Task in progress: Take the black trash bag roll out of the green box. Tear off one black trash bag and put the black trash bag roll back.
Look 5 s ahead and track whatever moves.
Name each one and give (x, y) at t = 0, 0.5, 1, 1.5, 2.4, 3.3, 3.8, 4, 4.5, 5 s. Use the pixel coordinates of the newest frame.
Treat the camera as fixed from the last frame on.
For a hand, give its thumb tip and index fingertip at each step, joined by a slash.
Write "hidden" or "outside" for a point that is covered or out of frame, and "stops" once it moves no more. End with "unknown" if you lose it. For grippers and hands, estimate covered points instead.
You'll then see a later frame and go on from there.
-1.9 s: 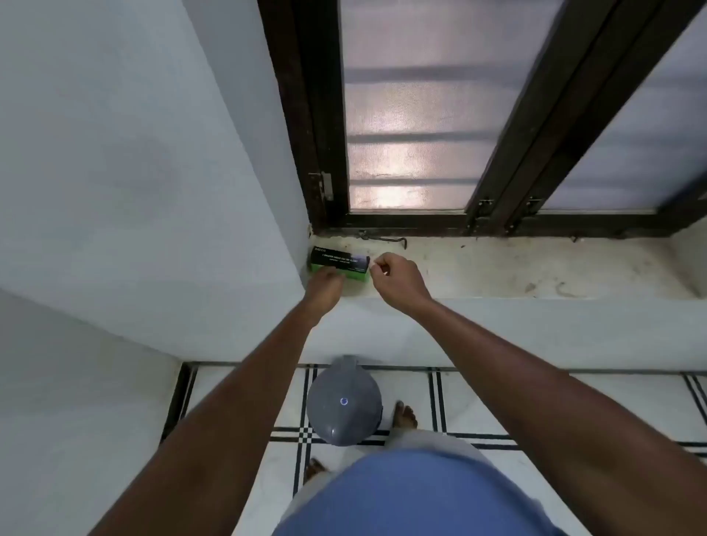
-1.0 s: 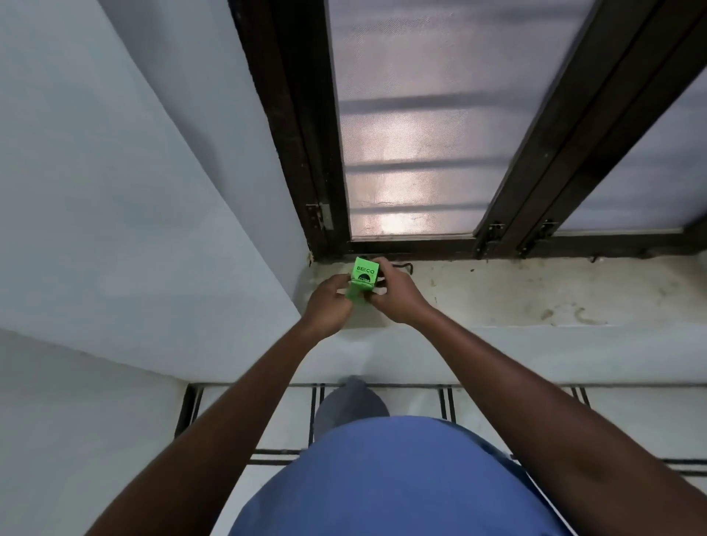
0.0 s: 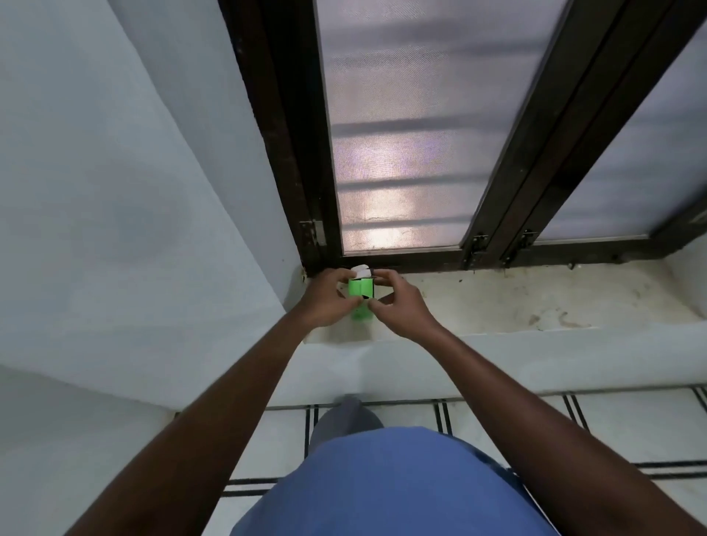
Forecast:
black trash bag roll: hidden (359, 287) (361, 291) (359, 291) (353, 244) (366, 259) (342, 252) (334, 255) (332, 261) (332, 264)
single black trash bag: hidden hidden hidden hidden hidden hidden (382, 256) (377, 273) (391, 275) (400, 282)
left hand: (360, 298)/(356, 275) (342, 299)/(350, 279) (351, 300)/(350, 289) (360, 295)/(349, 278) (360, 249)/(346, 240) (380, 253)/(362, 262) (355, 250)/(351, 247) (346, 259)/(345, 253) (346, 254)/(353, 253) (350, 247)/(349, 245)
right hand: (370, 299)/(373, 272) (366, 283)/(376, 261) (354, 308)/(366, 278) (357, 312)/(363, 275) (370, 310)/(375, 279) (394, 252)/(367, 267) (386, 254)/(392, 265) (395, 249)/(429, 239) (366, 238)/(371, 246) (390, 236)/(396, 212)

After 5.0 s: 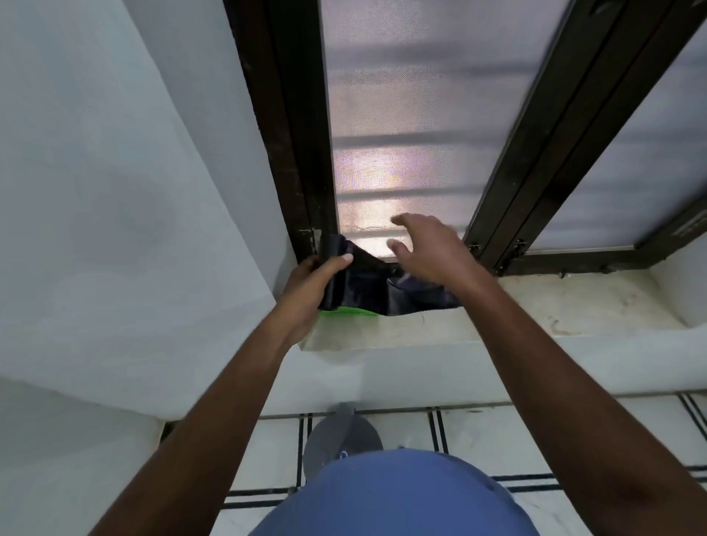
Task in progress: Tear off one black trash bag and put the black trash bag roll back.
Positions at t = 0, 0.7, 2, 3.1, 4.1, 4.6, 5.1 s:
black trash bag roll: (331, 272) (321, 279) (318, 279) (334, 278) (328, 263) (327, 266) (330, 279)
single black trash bag: (398, 291) (375, 272) (386, 282) (413, 303) (417, 305) (408, 320) (435, 323)
left hand: (350, 255)/(348, 253) (341, 261)/(338, 261) (337, 249)/(338, 257) (338, 244)/(343, 248) (330, 234)/(339, 238) (322, 232)/(337, 245) (333, 245)/(346, 262)
right hand: (388, 245)/(394, 222) (354, 263)/(389, 266) (359, 260)/(402, 260) (354, 260)/(374, 265) (369, 236)/(378, 263) (365, 274)/(377, 283) (392, 242)/(400, 242)

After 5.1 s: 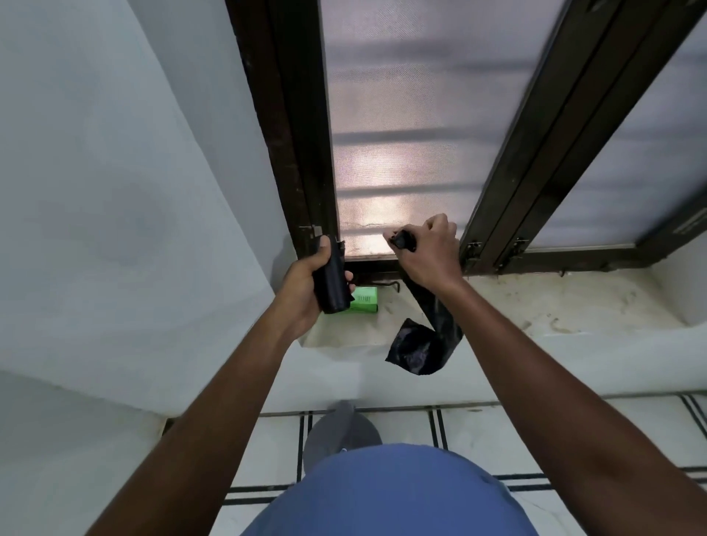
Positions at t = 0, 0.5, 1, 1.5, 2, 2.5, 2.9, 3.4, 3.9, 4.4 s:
green and black cardboard box: (360, 300) (360, 300) (360, 300) (360, 300) (360, 300) (360, 300) (360, 300) (360, 300) (360, 300) (328, 301)
black trash bag roll: (329, 274) (338, 289) (356, 298) (366, 301) (370, 297) (339, 308) (357, 306) (376, 293) (366, 315) (323, 338)
single black trash bag: (434, 318) (406, 302) (396, 338) (407, 334) (414, 297) (423, 299) (450, 293) stops
left hand: (333, 240)/(346, 257) (338, 256)/(348, 266) (355, 266)/(362, 278) (364, 269)/(373, 283) (371, 265)/(379, 281) (340, 276)/(354, 288) (358, 275)/(369, 285) (367, 285)/(362, 281) (376, 330)/(361, 305) (336, 345)/(323, 338)
right hand: (392, 238)/(400, 239) (423, 238)/(421, 238) (404, 344)/(415, 307) (424, 305)/(422, 304) (421, 311)/(457, 277) (382, 332)/(379, 329) (414, 313)/(416, 301) (389, 311)/(388, 290) (381, 322)/(370, 301) (350, 310)/(333, 279)

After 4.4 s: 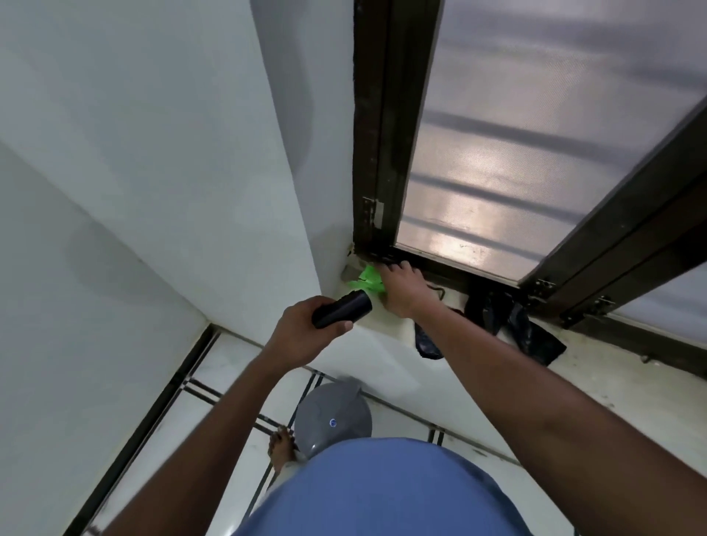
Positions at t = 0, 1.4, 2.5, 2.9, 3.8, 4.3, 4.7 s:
green and black cardboard box: (368, 280) (382, 286) (391, 283) stops
black trash bag roll: (341, 309) (356, 267) (393, 278) (394, 279) hidden hidden hidden
left hand: (349, 321)/(342, 310) (366, 278)/(355, 265) (372, 302)/(381, 295) (382, 284)/(375, 271) (375, 271)/(390, 267) (376, 271)/(390, 268) (376, 282)/(391, 269)
right hand: (383, 297)/(379, 261) (361, 292)/(378, 263) (379, 272)/(426, 265) (404, 264)/(399, 276) (402, 277)/(400, 260) (417, 270)/(399, 274) (394, 285)/(396, 265)

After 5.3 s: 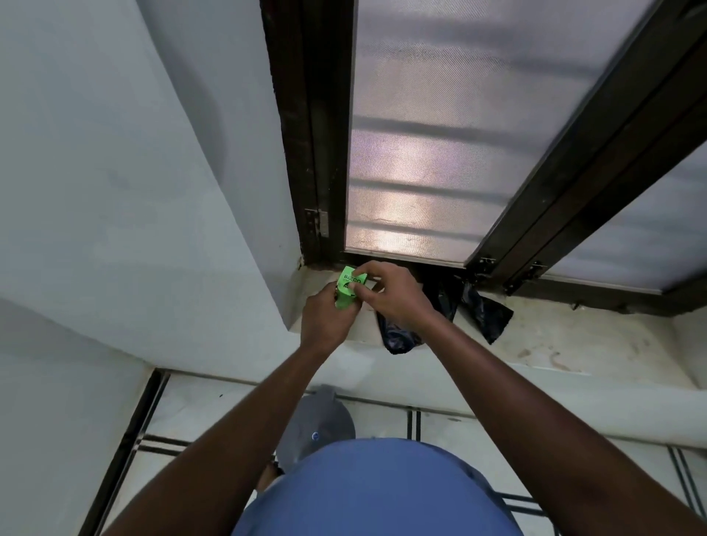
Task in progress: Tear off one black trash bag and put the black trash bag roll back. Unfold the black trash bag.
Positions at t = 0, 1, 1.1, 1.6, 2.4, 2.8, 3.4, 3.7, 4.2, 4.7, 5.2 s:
green and black cardboard box: (349, 286) (351, 289) (352, 289) (345, 285) (333, 295) (325, 299) stops
single black trash bag: (445, 301) (445, 301) (445, 301) (445, 301) (445, 301) (439, 307) (384, 338) (378, 345) (299, 383) (269, 450) (301, 500)
left hand: (360, 293)/(349, 286) (364, 298)/(337, 287) (364, 300)/(338, 287) (357, 291)/(338, 282) (320, 305)/(302, 300) (342, 335)/(342, 335) (359, 310)/(374, 317) (343, 334)/(342, 338) (248, 384)/(251, 386) (197, 461)/(217, 461) (259, 473)/(280, 493)
right hand: (352, 286)/(355, 274) (354, 296)/(363, 267) (355, 297)/(363, 267) (348, 281)/(353, 271) (346, 306)/(350, 283) (369, 318)/(376, 307) (379, 335)/(375, 340) (366, 339)/(373, 351) (318, 396)/(316, 412) (300, 468)/(306, 487) (299, 496)/(301, 500)

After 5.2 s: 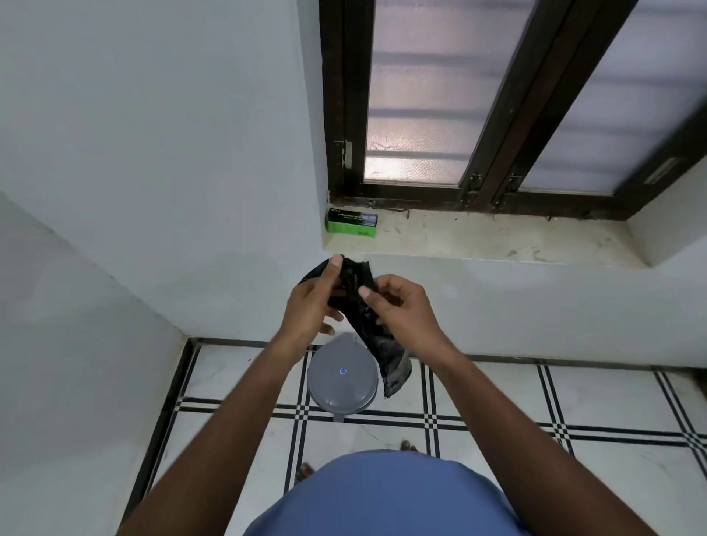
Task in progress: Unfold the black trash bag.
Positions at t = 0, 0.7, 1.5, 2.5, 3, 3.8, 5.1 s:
single black trash bag: (361, 309) (367, 288) (354, 353) (378, 303) (394, 324) (374, 317) (368, 301)
left hand: (340, 262)/(350, 291) (299, 294)/(311, 288) (335, 309)/(339, 291) (320, 295)/(327, 290) (330, 291)/(342, 296) (311, 308)/(316, 301) (301, 316)/(302, 309)
right hand: (364, 289)/(365, 293) (402, 280)/(400, 287) (352, 305)/(362, 275) (364, 308)/(401, 244) (402, 269)/(378, 287) (414, 315)/(413, 310) (418, 347)/(415, 343)

